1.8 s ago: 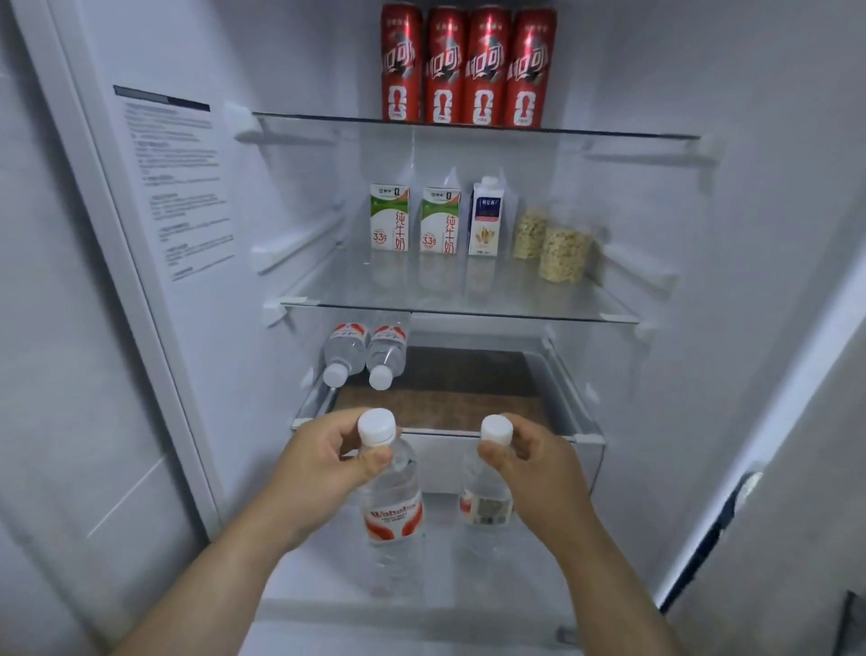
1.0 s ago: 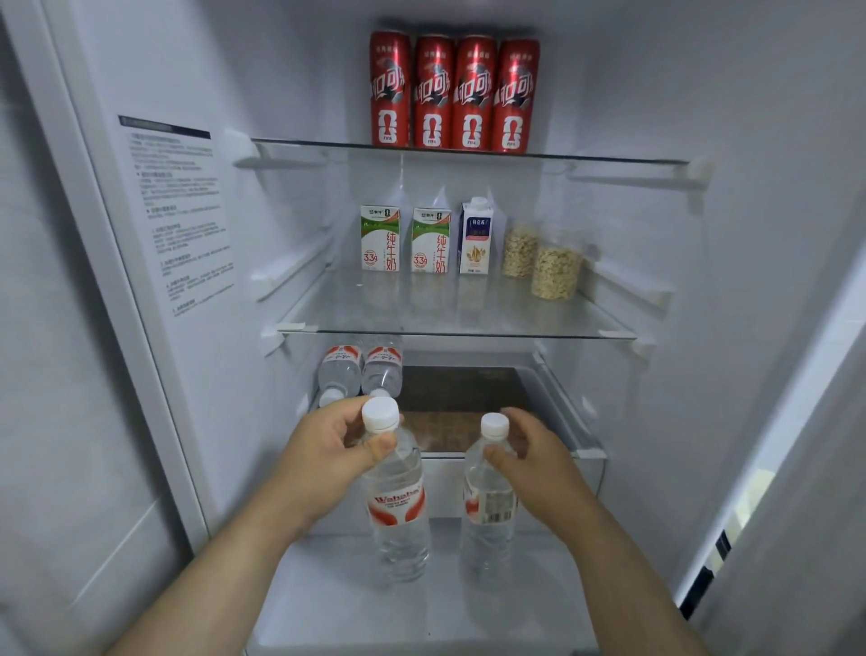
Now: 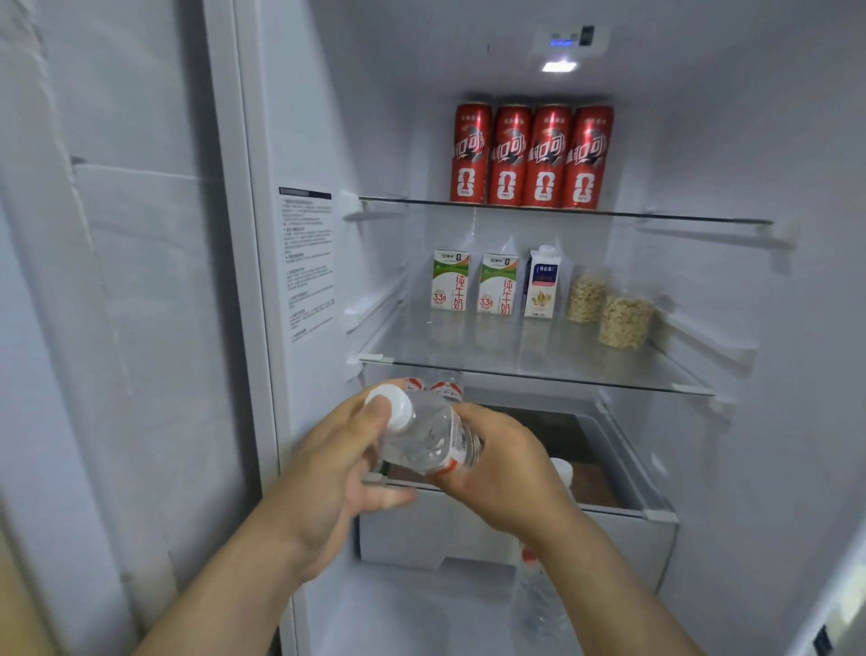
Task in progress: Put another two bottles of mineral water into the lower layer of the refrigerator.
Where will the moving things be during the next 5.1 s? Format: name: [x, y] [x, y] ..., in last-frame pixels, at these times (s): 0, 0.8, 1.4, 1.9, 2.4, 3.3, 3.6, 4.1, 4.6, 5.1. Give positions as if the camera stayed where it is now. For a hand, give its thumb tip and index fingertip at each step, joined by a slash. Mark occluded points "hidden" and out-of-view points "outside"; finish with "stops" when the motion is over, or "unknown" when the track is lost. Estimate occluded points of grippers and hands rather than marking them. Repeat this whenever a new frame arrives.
clear water bottle with white cap and red label: [428, 433] [412, 417] [405, 398] [397, 381] [399, 370] stops
clear water bottle with white cap and red label: [541, 565] [541, 565] [541, 565] [541, 565] [541, 565] [541, 565] [541, 565] [543, 547] [550, 545] [499, 497]
left hand: [405, 414]/[421, 393] [408, 462]/[399, 406] [416, 425]/[392, 391] [400, 425]/[378, 391] [415, 413]/[385, 380] [409, 418]/[387, 384] [413, 431]/[401, 393] [505, 480]/[511, 459] [552, 557]/[547, 520] [465, 488]/[491, 499]
right hand: [420, 463]/[433, 417] [425, 446]/[424, 405] [417, 394]/[411, 377] [407, 367]/[402, 368] [409, 359]/[400, 367] [408, 359]/[410, 369] [448, 406]/[443, 399] [535, 468]/[539, 435] [545, 480]/[550, 466] [529, 467]/[534, 434]

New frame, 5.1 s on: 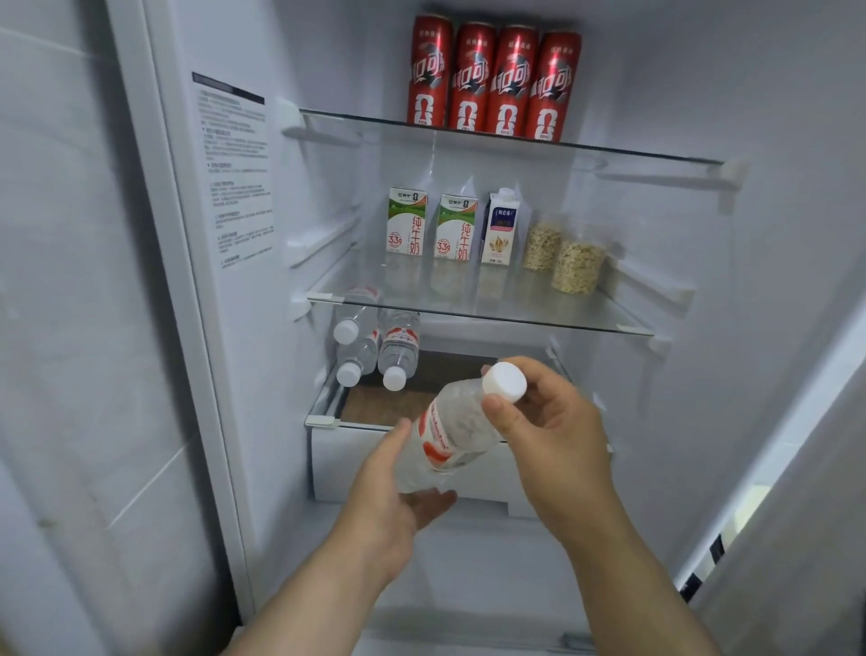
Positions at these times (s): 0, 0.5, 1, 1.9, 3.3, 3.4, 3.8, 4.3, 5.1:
clear water bottle with white cap and red label: [449, 427] [438, 433] [434, 370] [392, 329] [390, 317] [390, 317] [397, 319] stops
left hand: [417, 424]/[442, 435] [417, 384]/[403, 355] [398, 347]/[390, 336] [411, 422]/[351, 356] [412, 422]/[351, 353] [412, 421]/[351, 354] [413, 420]/[356, 355] [385, 436]/[386, 414] [407, 507]/[412, 463]
right hand: [479, 399]/[485, 367] [447, 418]/[436, 387] [441, 366]/[440, 354] [387, 306]/[394, 299] [376, 291]/[386, 295] [390, 294]/[390, 302] [455, 379]/[470, 360] [462, 429]/[461, 400] [513, 525]/[517, 474]

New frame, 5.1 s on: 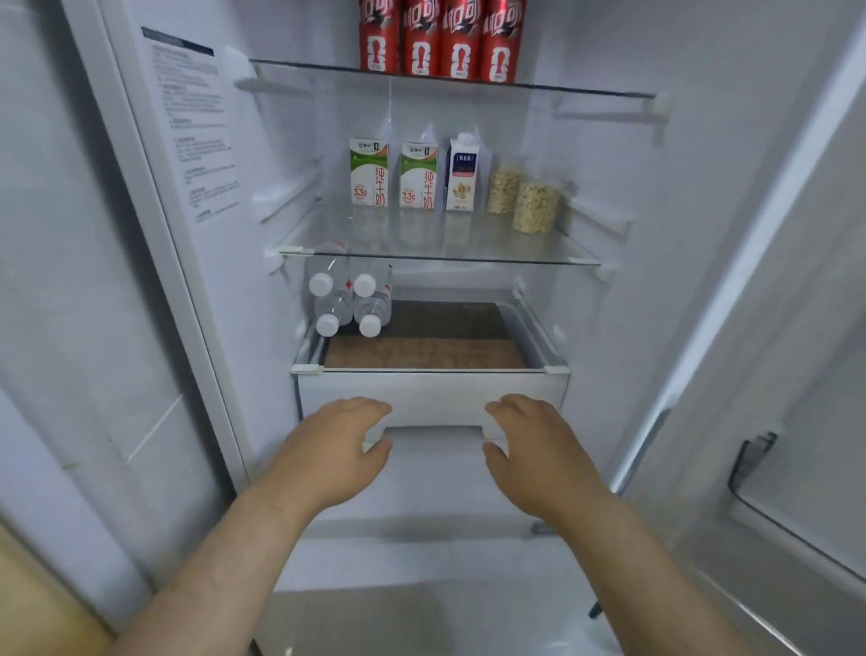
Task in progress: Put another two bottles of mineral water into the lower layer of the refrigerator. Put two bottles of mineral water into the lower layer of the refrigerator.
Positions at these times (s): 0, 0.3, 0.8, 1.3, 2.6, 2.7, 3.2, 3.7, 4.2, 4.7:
left hand: [391, 429]/[393, 394] [459, 477]/[467, 437] outside/[707, 625] outside unknown
right hand: [483, 433]/[485, 394] [543, 500]/[537, 452] outside outside unknown

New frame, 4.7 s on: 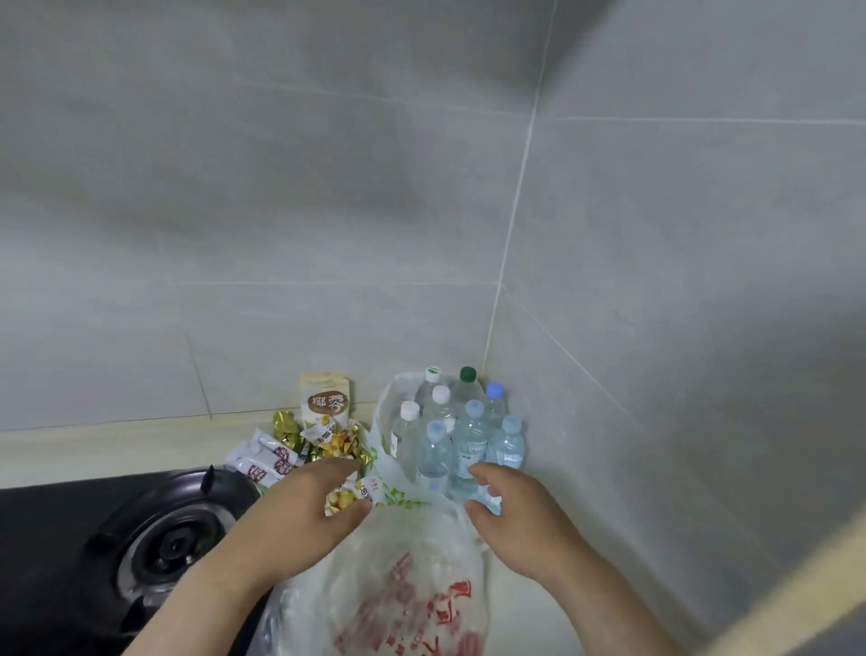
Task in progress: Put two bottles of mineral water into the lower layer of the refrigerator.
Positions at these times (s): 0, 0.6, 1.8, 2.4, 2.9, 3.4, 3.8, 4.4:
water bottle with pale blue cap and label: [433, 460] [433, 460] [437, 462] [437, 463] [440, 441] [448, 465] [509, 495] outside
water bottle with pale blue cap and label: [470, 444] [470, 444] [468, 445] [470, 442] [487, 429] [531, 470] [596, 535] outside
left hand: [371, 494]/[366, 449] [395, 440]/[390, 407] [447, 454]/[441, 430] [448, 445]/[445, 421] [451, 420]/[452, 398] [466, 421]/[473, 403] [532, 443]/[544, 420] outside
right hand: [468, 500]/[465, 464] [460, 460]/[462, 435] [465, 416]/[472, 409] [470, 415]/[472, 412] [495, 399]/[496, 394] [545, 416]/[548, 407] [623, 471]/[628, 463] outside

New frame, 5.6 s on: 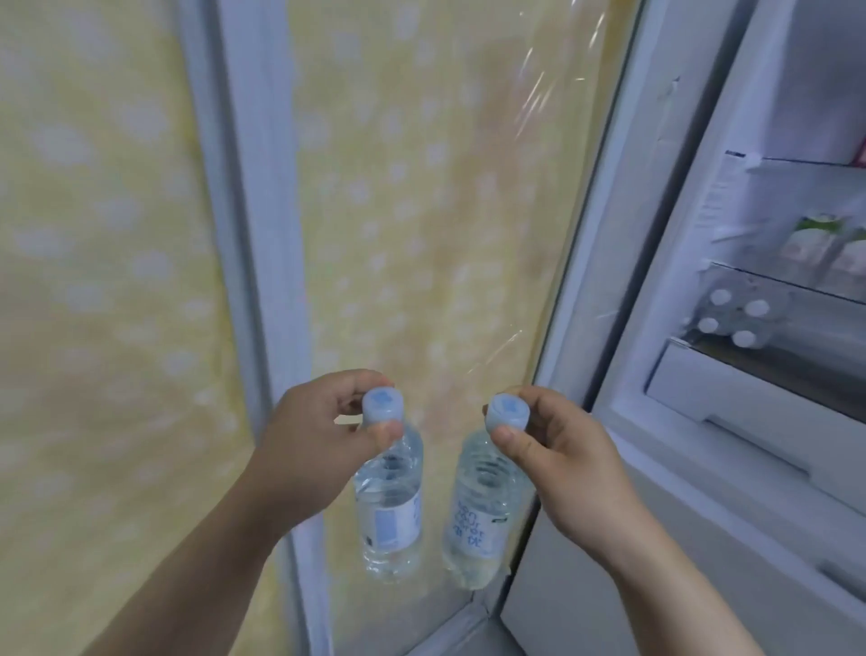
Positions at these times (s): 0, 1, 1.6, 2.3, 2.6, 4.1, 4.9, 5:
water bottle with pale blue cap and label: [388, 490] [615, 419] [736, 390] [778, 326] [777, 330] [792, 299] [787, 329] [791, 333]
water bottle with pale blue cap and label: [484, 498] [691, 453] [814, 414] [845, 342] [848, 378] [859, 394] stops
left hand: [401, 432]/[402, 404] [637, 393]/[649, 368] [747, 374]/[760, 352] [788, 310]/[801, 287] [790, 315]/[803, 297] [781, 287]/[789, 264] [785, 343]/[794, 304] [790, 351]/[795, 315]
right hand: [492, 426]/[490, 411] [725, 436]/[732, 415] [827, 405]/[838, 378] outside outside [820, 366]/[833, 352] [796, 351]/[799, 332] [818, 344]/[799, 338]

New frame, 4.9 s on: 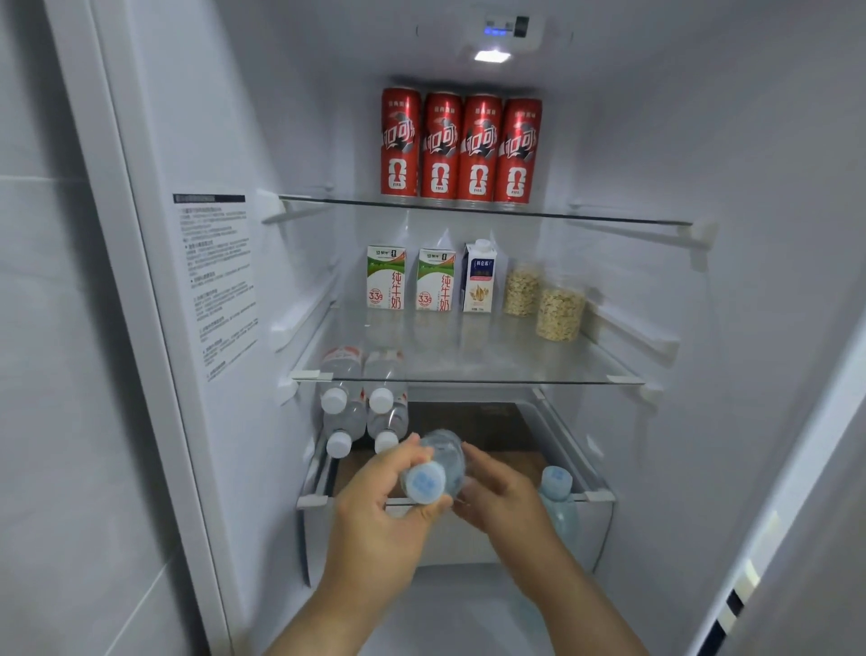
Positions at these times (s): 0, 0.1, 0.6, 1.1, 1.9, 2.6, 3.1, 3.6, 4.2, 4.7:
water bottle with pale blue cap and label: [437, 464] [442, 464] [435, 451] [426, 434] [426, 412] [433, 411] stops
water bottle with pale blue cap and label: [553, 530] [553, 530] [553, 530] [553, 530] [553, 530] [553, 530] [546, 556] [525, 580] [582, 532] [556, 495]
left hand: [448, 498]/[438, 450] [458, 506]/[442, 456] [448, 517]/[441, 472] [399, 466]/[387, 432] [394, 442]/[391, 412] [393, 449]/[383, 412] [443, 503]/[425, 474] [489, 595]/[488, 554] [514, 540]/[499, 468] [518, 495]/[520, 440]
right hand: [454, 476]/[444, 445] [469, 455]/[446, 449] [432, 460]/[435, 436] [427, 422]/[431, 414] [429, 412]/[435, 394] [501, 446]/[499, 417] [541, 492]/[545, 464] [542, 516]/[540, 491] [623, 524]/[644, 515] [574, 513]/[593, 485]

